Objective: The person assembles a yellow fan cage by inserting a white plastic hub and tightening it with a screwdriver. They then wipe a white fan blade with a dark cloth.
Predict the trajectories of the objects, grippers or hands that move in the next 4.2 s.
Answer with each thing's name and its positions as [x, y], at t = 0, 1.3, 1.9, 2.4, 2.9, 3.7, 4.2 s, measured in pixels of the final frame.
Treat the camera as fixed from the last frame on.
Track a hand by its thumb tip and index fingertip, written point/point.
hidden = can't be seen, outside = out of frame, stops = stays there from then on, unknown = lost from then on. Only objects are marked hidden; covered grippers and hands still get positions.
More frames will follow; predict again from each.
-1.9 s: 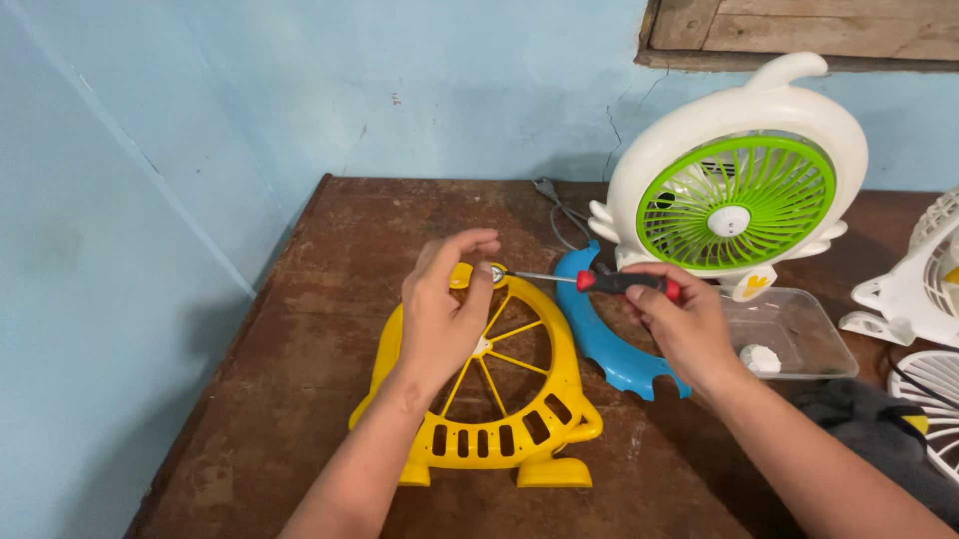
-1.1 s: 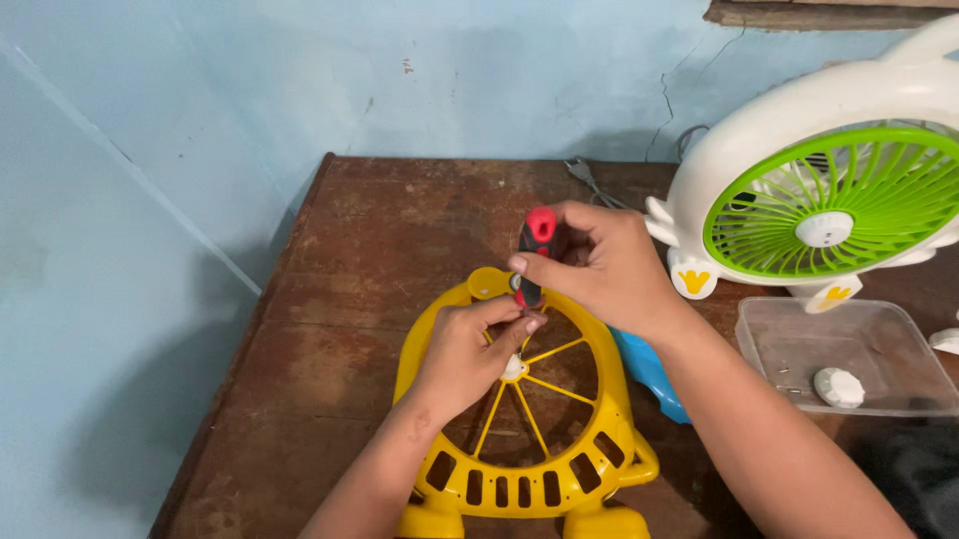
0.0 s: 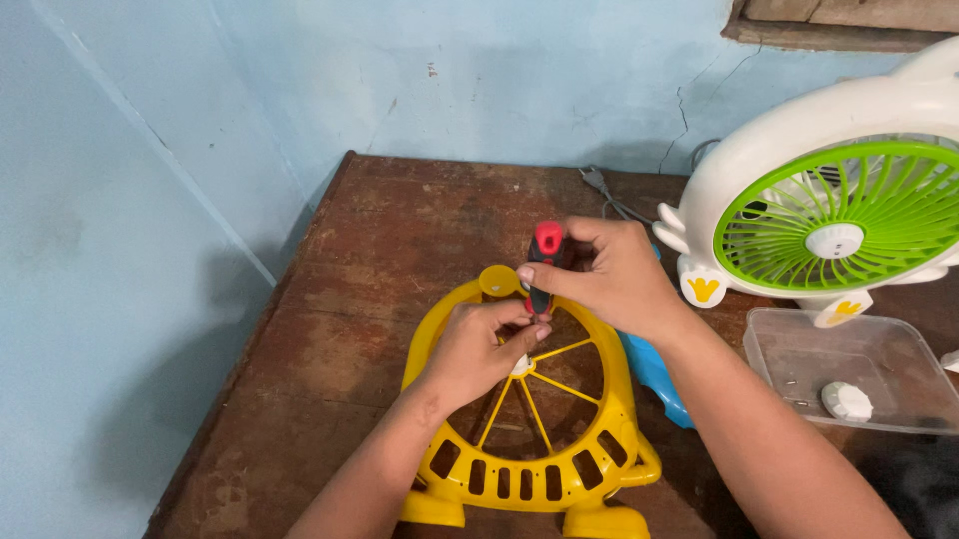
red and black screwdriver: [541, 275] [563, 296] [556, 300] [557, 297] [546, 310] [559, 291] [550, 308]
left hand: [545, 331]/[545, 317] [533, 363]/[536, 335] [541, 347]/[546, 335] [547, 339]/[539, 287] [544, 326]/[547, 302] [548, 334]/[549, 309] [529, 331]/[544, 285]
right hand: [532, 275]/[538, 260] [537, 318]/[560, 272] [516, 324]/[550, 266] [541, 300]/[565, 273] [555, 312]/[531, 280] [528, 286]/[581, 282] [546, 303]/[559, 278]

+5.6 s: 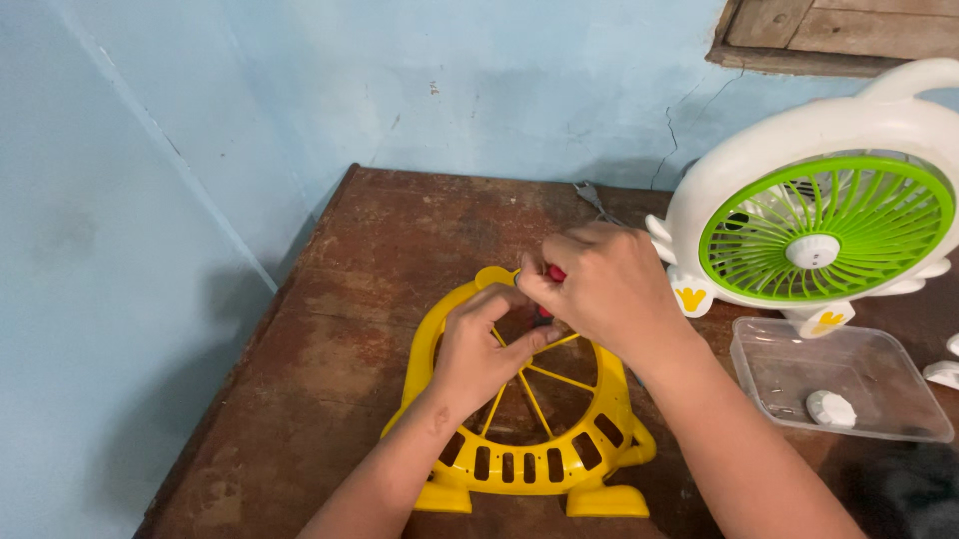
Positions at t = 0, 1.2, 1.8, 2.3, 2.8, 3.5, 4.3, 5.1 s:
left hand: [556, 333]/[536, 306] [532, 344]/[526, 318] [546, 335]/[551, 308] [547, 333]/[534, 302] [528, 320]/[539, 304] [546, 333]/[529, 302] [531, 327]/[521, 301] [536, 325]/[529, 301]
right hand: [528, 260]/[565, 273] [498, 309]/[535, 281] [547, 322]/[563, 296] [506, 279]/[566, 294] [533, 301]/[521, 276] [508, 283]/[543, 278] [498, 292]/[530, 281] [529, 256]/[555, 273]

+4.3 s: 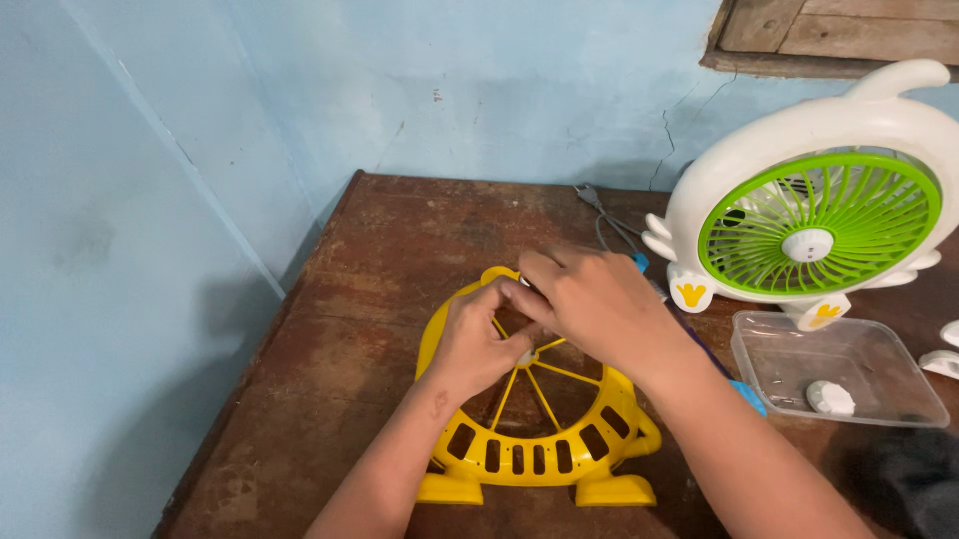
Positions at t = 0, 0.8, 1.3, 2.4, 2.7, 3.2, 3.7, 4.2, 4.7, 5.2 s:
red and black screwdriver: hidden hidden [539, 291] [542, 292] [638, 310] [708, 363] [721, 393] [739, 397] [737, 399] [732, 393]
left hand: [541, 326]/[530, 301] [546, 324]/[538, 301] [544, 327]/[533, 302] [535, 331]/[536, 309] [537, 356]/[533, 342] [541, 356]/[535, 333] [725, 377]/[722, 378] [771, 398]/[758, 382] [769, 410]/[755, 384] [765, 408]/[751, 382]
right hand: [510, 290]/[541, 280] [538, 256]/[564, 273] [534, 300]/[531, 272] [519, 302]/[540, 282] [637, 313]/[644, 287] [734, 388]/[756, 369] [721, 445]/[778, 447] [831, 395]/[818, 379] [792, 390]/[783, 385] [800, 384]/[785, 380]

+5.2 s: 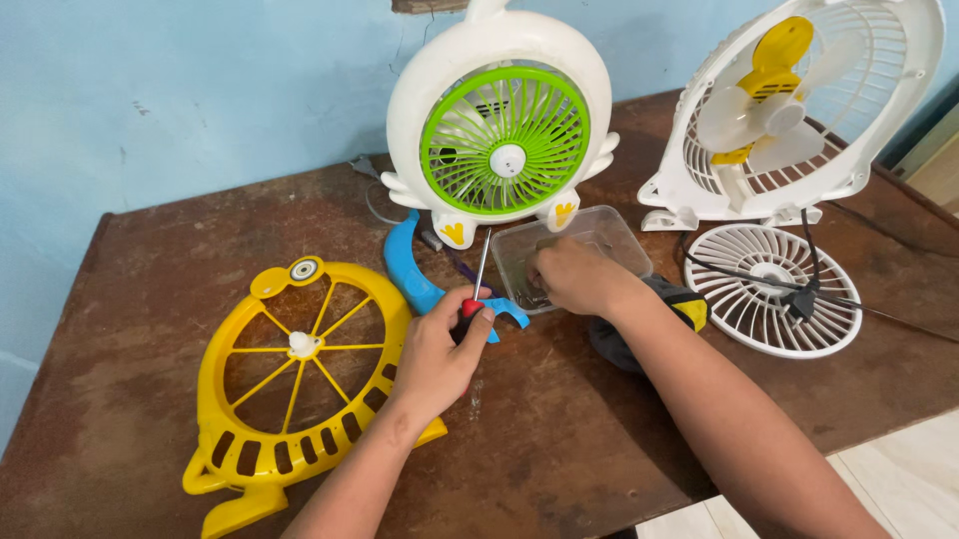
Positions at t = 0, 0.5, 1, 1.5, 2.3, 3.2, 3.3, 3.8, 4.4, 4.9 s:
red and black screwdriver: [469, 310] [409, 327] [373, 351] [380, 350] [381, 359] [218, 325] [207, 322] [173, 284] [195, 281] [202, 281]
small metal screw: hidden [472, 252] [447, 286] [454, 291] [458, 294] [311, 265] [299, 278] hidden hidden hidden
left hand: [490, 314]/[486, 296] [422, 336]/[418, 301] [374, 364]/[376, 328] [382, 368]/[384, 326] [386, 371]/[390, 331] [222, 345]/[217, 317] [201, 343]/[186, 311] [191, 289]/[146, 241] [217, 289]/[160, 237] [220, 292]/[165, 241]
right hand: [549, 280]/[541, 281] [495, 268]/[483, 254] [464, 284]/[454, 277] [470, 289]/[458, 284] [464, 302]/[452, 292] [398, 290]/[390, 272] [368, 276]/[356, 256] [214, 331]/[223, 309] [245, 314]/[252, 302] [246, 316]/[254, 304]

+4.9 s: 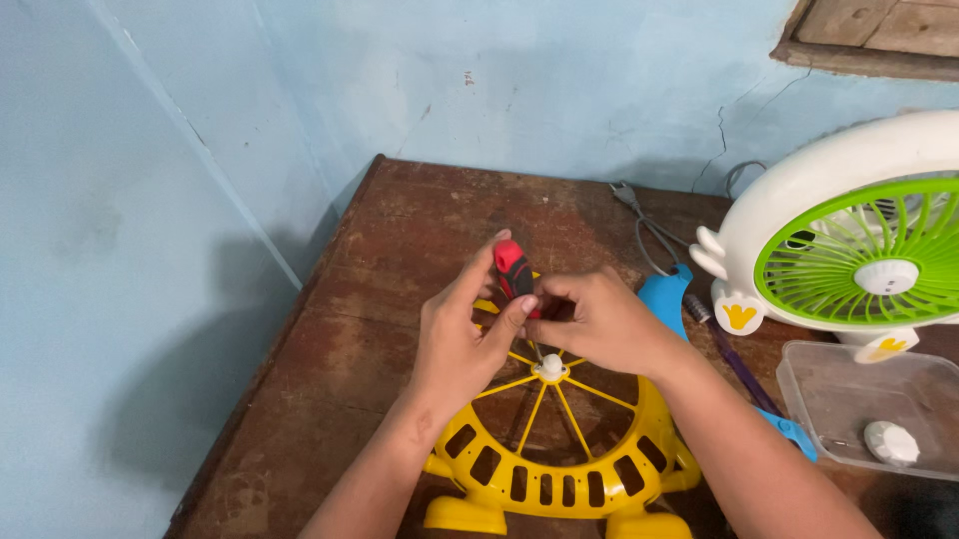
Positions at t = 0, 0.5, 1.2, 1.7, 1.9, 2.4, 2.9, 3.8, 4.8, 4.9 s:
red and black screwdriver: [520, 284] [487, 281] [473, 279] [459, 273] [454, 272] [453, 271] [434, 271] [433, 274] [469, 282] [481, 289]
small metal screw: hidden [535, 352] [535, 339] [530, 323] [530, 321] [534, 323] [515, 334] [517, 334] hidden hidden
left hand: [531, 302]/[504, 230] [493, 280]/[454, 222] [472, 273]/[432, 221] [459, 269]/[416, 221] [450, 267]/[408, 221] [445, 266]/[405, 223] [419, 259]/[385, 213] [420, 262]/[380, 213] [474, 282]/[433, 218] [487, 290]/[449, 225]
right hand: [528, 329]/[533, 316] [551, 345]/[522, 319] [535, 352]/[522, 328] [536, 347]/[526, 318] [541, 327]/[537, 318] [531, 335]/[529, 316] [524, 344]/[519, 328] [519, 347]/[517, 327] [521, 354]/[509, 320] [525, 341]/[512, 311]

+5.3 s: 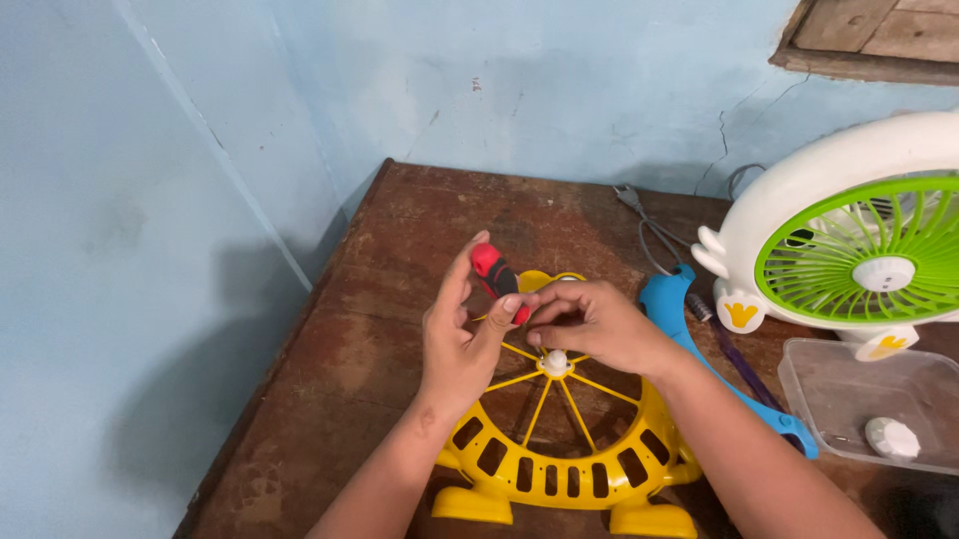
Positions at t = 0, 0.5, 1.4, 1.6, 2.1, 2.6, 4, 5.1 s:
red and black screwdriver: [506, 289] [515, 296] [561, 306] [563, 305] [576, 305] [578, 304] [562, 304] [563, 311]
left hand: [517, 296]/[485, 236] [523, 303]/[495, 244] [552, 325]/[542, 290] [548, 322]/[546, 298] [563, 339]/[566, 311] [565, 334]/[555, 316] [567, 331]/[549, 297] [550, 333]/[556, 320]
right hand: [537, 339]/[525, 312] [537, 344]/[529, 328] [575, 301]/[559, 247] [561, 299]/[555, 267] [574, 298]/[565, 263] [569, 277]/[585, 256] [563, 284]/[562, 254] [560, 299]/[551, 276]

